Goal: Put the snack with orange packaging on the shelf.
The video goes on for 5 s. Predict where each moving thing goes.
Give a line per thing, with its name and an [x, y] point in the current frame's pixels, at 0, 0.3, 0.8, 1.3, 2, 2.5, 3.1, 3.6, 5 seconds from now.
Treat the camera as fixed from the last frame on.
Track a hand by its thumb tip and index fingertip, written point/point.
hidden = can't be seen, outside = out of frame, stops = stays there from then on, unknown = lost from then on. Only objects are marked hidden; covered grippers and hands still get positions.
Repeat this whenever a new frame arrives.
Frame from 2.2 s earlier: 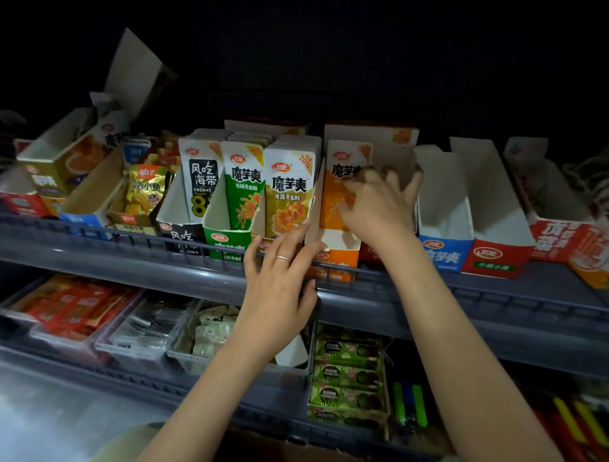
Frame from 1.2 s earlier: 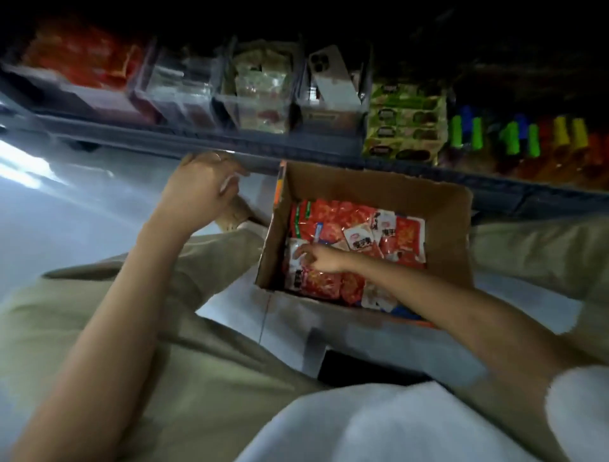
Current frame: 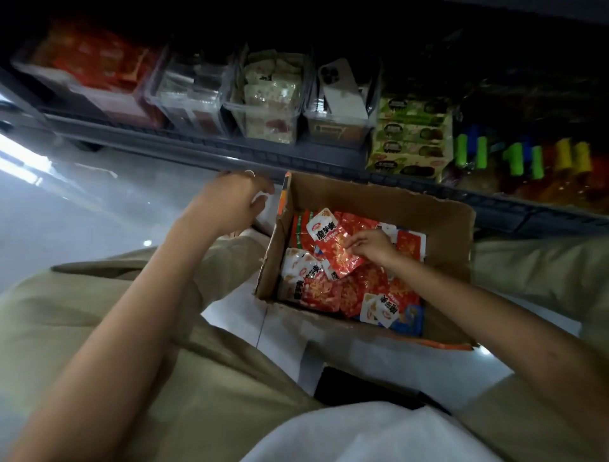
red konjac snack packet: [333, 240] [354, 203] [334, 162] [292, 171] [302, 191] [419, 112] hidden hidden hidden
red konjac snack packet: [354, 286] [354, 286] [354, 286] [340, 274] [381, 231] [474, 131] outside outside outside
left hand: [262, 193]/[271, 184] [349, 223]/[352, 205] [338, 174]/[346, 144] [297, 181]/[301, 154] [327, 196]/[305, 180] [472, 139]/[441, 118] [572, 42]/outside outside outside
right hand: [349, 252]/[345, 247] [367, 225]/[378, 212] [364, 207]/[361, 204] [335, 294]/[323, 264] [394, 235]/[379, 232] [497, 167]/[489, 157] outside outside outside

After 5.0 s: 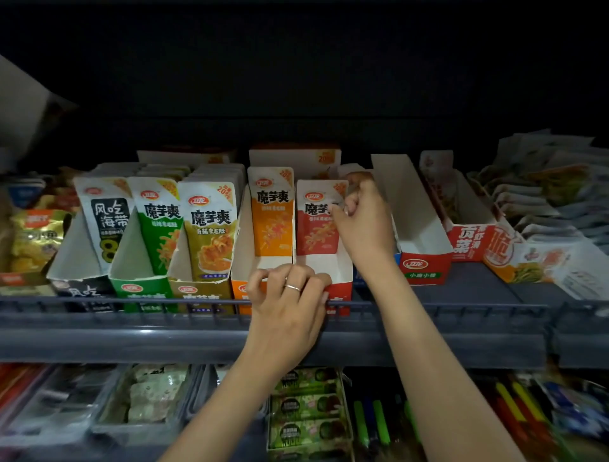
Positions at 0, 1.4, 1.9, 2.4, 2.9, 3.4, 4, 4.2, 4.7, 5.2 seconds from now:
red konjac snack packet: [320, 217] [315, 208] [315, 243] stops
left hand: [318, 284]/[321, 276] [315, 291]/[322, 279] [282, 382]/[286, 372] outside outside outside outside outside outside outside
right hand: [333, 202]/[341, 190] [317, 215]/[312, 192] [313, 314]/[302, 319] outside outside outside outside outside outside outside

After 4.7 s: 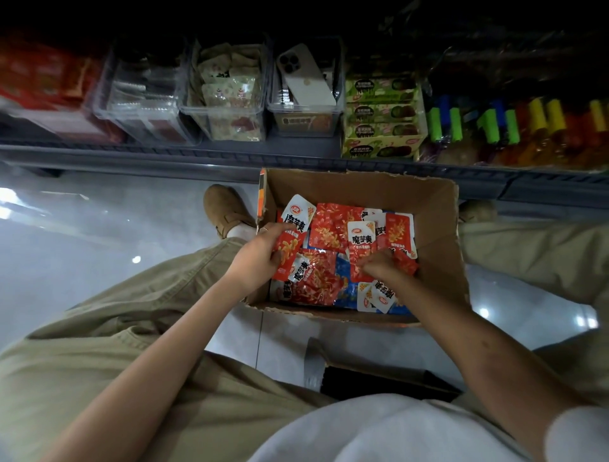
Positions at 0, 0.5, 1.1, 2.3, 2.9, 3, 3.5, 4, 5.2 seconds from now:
red konjac snack packet: [292, 236] [286, 232] [290, 158] hidden hidden hidden hidden hidden hidden
red konjac snack packet: [362, 249] [349, 232] [318, 179] outside outside outside outside outside outside
left hand: [281, 249]/[293, 222] [290, 245]/[291, 220] [309, 197]/[305, 173] outside outside outside outside outside outside
right hand: [360, 267]/[369, 254] [356, 242]/[350, 238] [321, 197]/[323, 194] unknown

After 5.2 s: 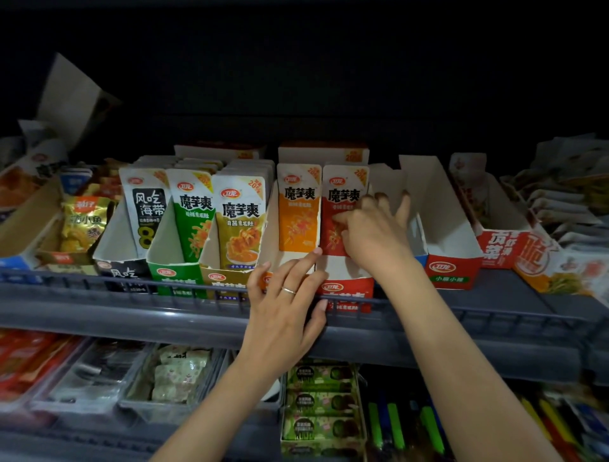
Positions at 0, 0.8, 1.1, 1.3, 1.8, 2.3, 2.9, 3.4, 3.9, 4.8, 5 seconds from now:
left hand: [322, 294]/[320, 270] [310, 354]/[324, 324] outside outside outside outside outside outside outside outside outside
right hand: [345, 228]/[331, 206] [356, 282]/[342, 278] outside outside outside outside outside outside outside outside outside

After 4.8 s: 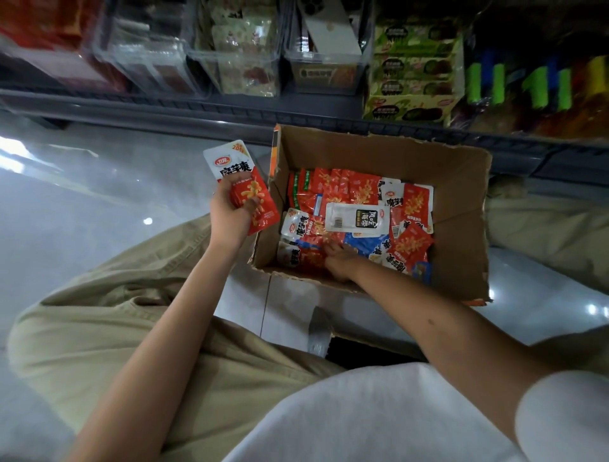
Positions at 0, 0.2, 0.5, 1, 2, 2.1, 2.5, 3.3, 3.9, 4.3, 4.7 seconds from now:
red konjac snack packet: [243, 186] [243, 188] [264, 178] [323, 31] hidden hidden hidden hidden hidden hidden hidden
red konjac snack packet: [307, 230] [309, 230] [319, 181] [401, 43] hidden hidden hidden outside hidden outside outside
left hand: [255, 196]/[247, 175] [254, 197]/[251, 178] [269, 181]/[277, 170] [378, 32]/[366, 52] unknown
right hand: [330, 265]/[323, 244] [328, 257]/[325, 257] [346, 204]/[333, 206] [410, 116]/[394, 103] unknown

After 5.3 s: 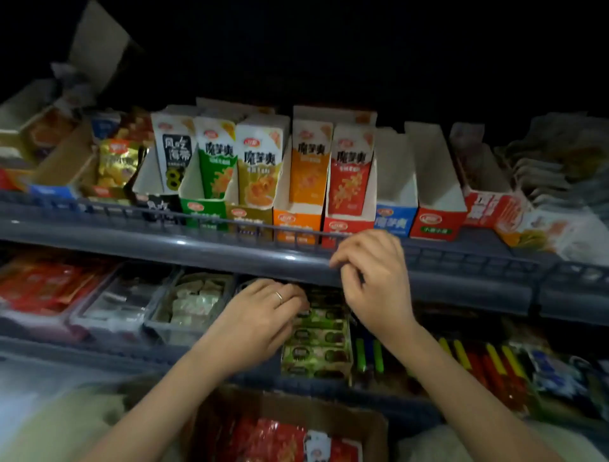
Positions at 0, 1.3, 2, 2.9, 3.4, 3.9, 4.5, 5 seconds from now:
black and white seaweed snack packet: hidden outside [237, 454] [154, 134] [162, 131] [163, 154] [171, 151] [170, 148]
left hand: [293, 314]/[303, 306] outside outside/[228, 443] [171, 214]/[146, 185] [149, 211]/[155, 191] [152, 217]/[152, 184] [146, 220]/[153, 183] [144, 223]/[154, 184]
right hand: [348, 255]/[336, 262] outside [243, 432]/[242, 438] [160, 148]/[158, 138] [163, 135]/[169, 128] [171, 145]/[178, 115] [178, 171]/[168, 169] [182, 179]/[160, 168]

